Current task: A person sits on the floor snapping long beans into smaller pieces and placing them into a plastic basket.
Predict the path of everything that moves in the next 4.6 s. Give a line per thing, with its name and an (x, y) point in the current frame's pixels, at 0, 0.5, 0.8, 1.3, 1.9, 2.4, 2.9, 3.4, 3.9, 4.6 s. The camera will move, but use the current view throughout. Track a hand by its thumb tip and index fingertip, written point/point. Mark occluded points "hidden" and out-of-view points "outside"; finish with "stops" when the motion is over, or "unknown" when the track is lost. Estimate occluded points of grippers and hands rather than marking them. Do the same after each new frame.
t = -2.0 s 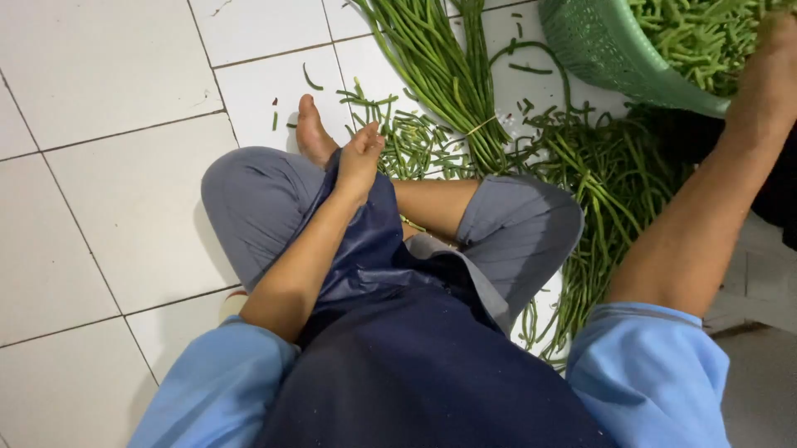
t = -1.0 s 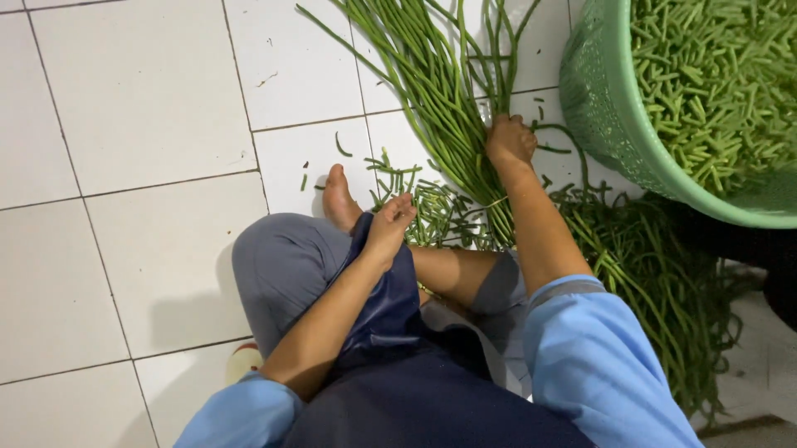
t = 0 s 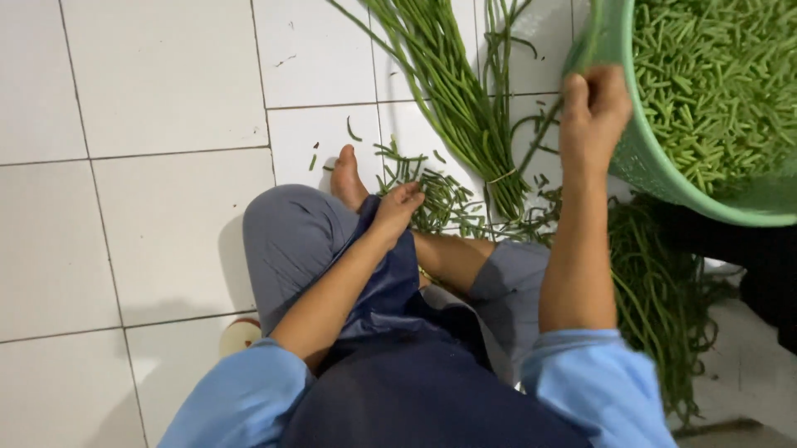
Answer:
long green bean: (585, 60) (504, 169) (460, 192) (445, 186) (410, 154) (436, 193) (423, 163) (437, 165) (453, 178) (454, 170)
left hand: (422, 194)/(419, 184) (431, 200)/(440, 198) (453, 208)/(459, 199) (447, 200)/(456, 181) (410, 164)/(415, 137) (446, 200)/(446, 180) (437, 175)/(439, 150) (459, 174)/(449, 151) (470, 200)/(468, 177) (485, 204)/(460, 202)
right hand: (576, 76)/(575, 89) (511, 177)/(506, 179) (466, 237)/(463, 232) (488, 269)/(459, 272) (477, 285)/(469, 289) (454, 342)/(442, 339) (556, 276)/(559, 251) (513, 281)/(487, 267) (510, 294)/(482, 280) (483, 273)/(484, 272)

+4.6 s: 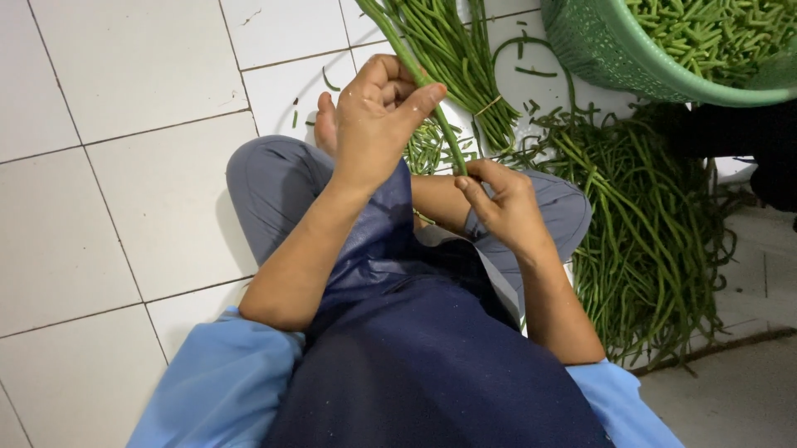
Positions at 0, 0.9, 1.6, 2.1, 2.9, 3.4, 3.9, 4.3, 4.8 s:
long green bean: (408, 65) (408, 73) (388, 79) (411, 77) (402, 72) (394, 76) (390, 98) (376, 120) (395, 77)
left hand: (440, 88)/(415, 92) (438, 99)/(427, 96) (429, 102)/(421, 97) (457, 114)/(444, 112) (455, 117)/(449, 106) (449, 107)/(446, 98) (447, 113)/(448, 104) (440, 123)/(439, 123) (452, 136)/(453, 134)
right hand: (460, 179)/(462, 179) (479, 159)/(466, 165) (552, 112)/(538, 114) (450, 171)/(446, 177) (445, 171)/(441, 175) (483, 140)/(469, 130) (493, 128)/(478, 140) (525, 97)/(512, 106) (454, 166)/(452, 175)

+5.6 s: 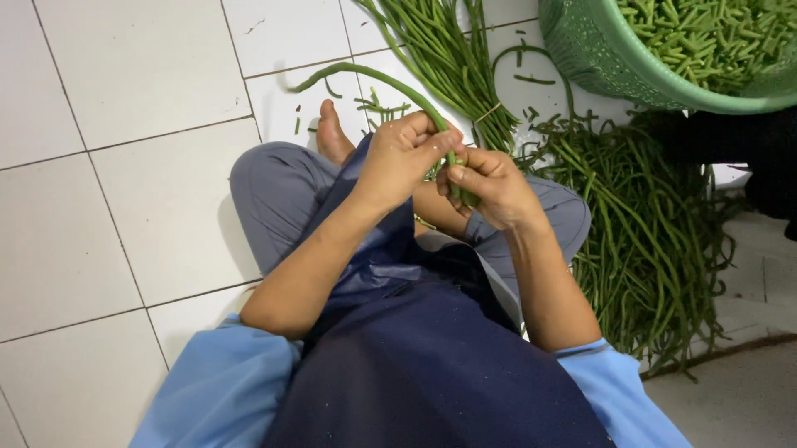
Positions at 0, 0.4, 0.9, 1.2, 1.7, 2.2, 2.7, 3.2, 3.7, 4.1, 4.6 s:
long green bean: (398, 85) (390, 90) (400, 73) (377, 87) (394, 74) (391, 74) (345, 96) (381, 64) (336, 68) (384, 52) (340, 57)
left hand: (455, 134)/(459, 130) (428, 109)/(436, 107) (451, 130)/(451, 125) (420, 108)/(425, 109) (441, 102)/(409, 131) (418, 90)/(430, 81) (453, 111)/(452, 105) (451, 122)/(451, 116) (428, 115)/(430, 106) (441, 118)/(438, 112) (421, 110)/(422, 104)
right hand: (451, 170)/(447, 173) (524, 123)/(510, 129) (447, 171)/(445, 172) (589, 84)/(577, 94) (621, 48)/(615, 38) (457, 160)/(452, 172) (508, 107)/(497, 120) (452, 156)/(442, 163) (526, 101)/(517, 112) (457, 154)/(440, 159) (501, 126)/(484, 128)

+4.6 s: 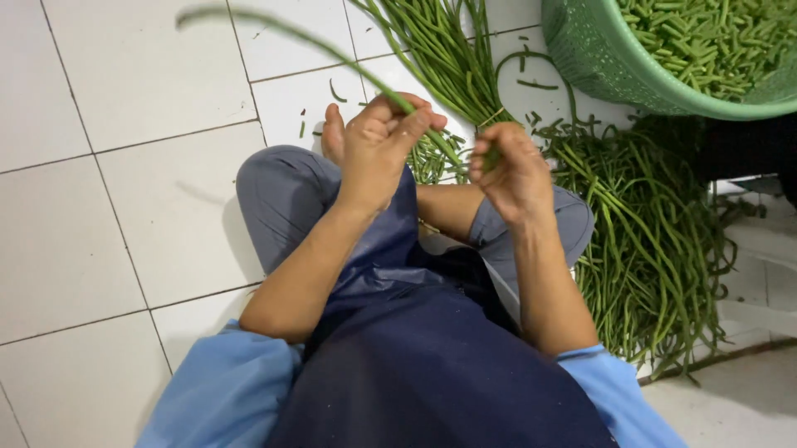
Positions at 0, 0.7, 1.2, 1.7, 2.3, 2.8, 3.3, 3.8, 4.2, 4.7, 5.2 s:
long green bean: (349, 62) (374, 89) (392, 69) (405, 67) (421, 103) (437, 95) (435, 104) (447, 120) (447, 120) (440, 120) (462, 138)
left hand: (428, 115)/(428, 108) (426, 115)/(431, 108) (435, 109)/(442, 102) (452, 122)/(446, 127) (440, 118)/(442, 113) (450, 121)/(453, 108) (455, 127)/(460, 120) (455, 124)/(461, 118) (460, 129)/(468, 117) (453, 129)/(468, 122) (466, 133)/(468, 108)
right hand: (505, 130)/(488, 133) (522, 119)/(508, 122) (453, 170)/(452, 177) (465, 152)/(450, 152) (508, 134)/(492, 140) (452, 170)/(448, 173) (481, 149)/(464, 153) (500, 133)/(487, 139) (485, 147)/(466, 149) (528, 123)/(513, 130) (471, 160)/(466, 158)

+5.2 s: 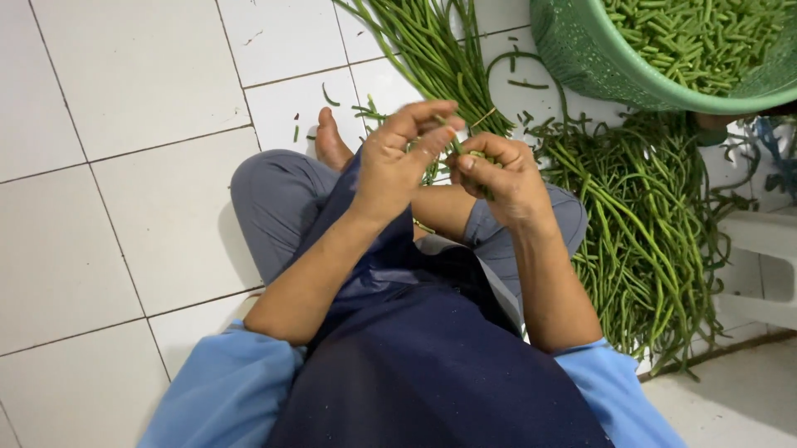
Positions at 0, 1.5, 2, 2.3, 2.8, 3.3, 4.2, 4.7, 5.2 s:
long green bean: (451, 137) (463, 155) (460, 166) (467, 164) (466, 159) (464, 157) hidden hidden hidden
left hand: (453, 132)/(455, 107) (462, 144)/(454, 145) (468, 142)/(458, 144) (474, 140)/(465, 143) (467, 147)/(464, 152) (450, 148)/(457, 162) (388, 121)/(392, 120) stops
right hand: (461, 159)/(455, 157) (464, 160)/(455, 156) (465, 156)/(462, 157) (472, 156)/(469, 159) (459, 169)/(456, 160) (481, 163)/(477, 158) outside outside outside

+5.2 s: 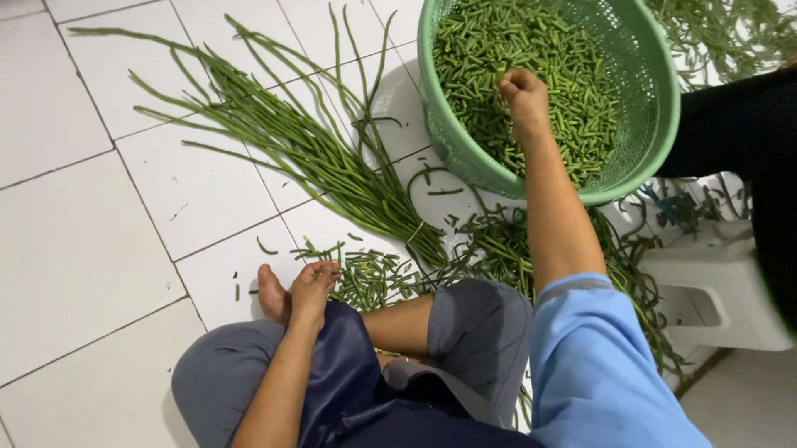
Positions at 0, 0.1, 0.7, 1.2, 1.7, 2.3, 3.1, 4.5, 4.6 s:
long green bean: (367, 112) (367, 112) (367, 112) (367, 112) (367, 112) (371, 135) (409, 172) (302, 229) (299, 228)
small pale green vegetable scrap: (503, 75) (517, 77) (613, 177) (620, 286) hidden hidden hidden hidden hidden
left hand: (328, 266)/(332, 265) (328, 266)/(332, 266) (327, 268)/(328, 264) (328, 272)/(331, 263) (283, 226)/(281, 217) (309, 220)/(310, 213) (332, 226)/(343, 222) (264, 226)/(263, 195) (262, 224)/(260, 195)
right hand: (501, 84)/(504, 87) (522, 83)/(521, 89) (611, 181)/(619, 173) (610, 296)/(619, 288) (451, 231)/(448, 224) (399, 204)/(400, 205) (407, 192)/(399, 194) (357, 337)/(341, 319) (359, 333)/(344, 314)

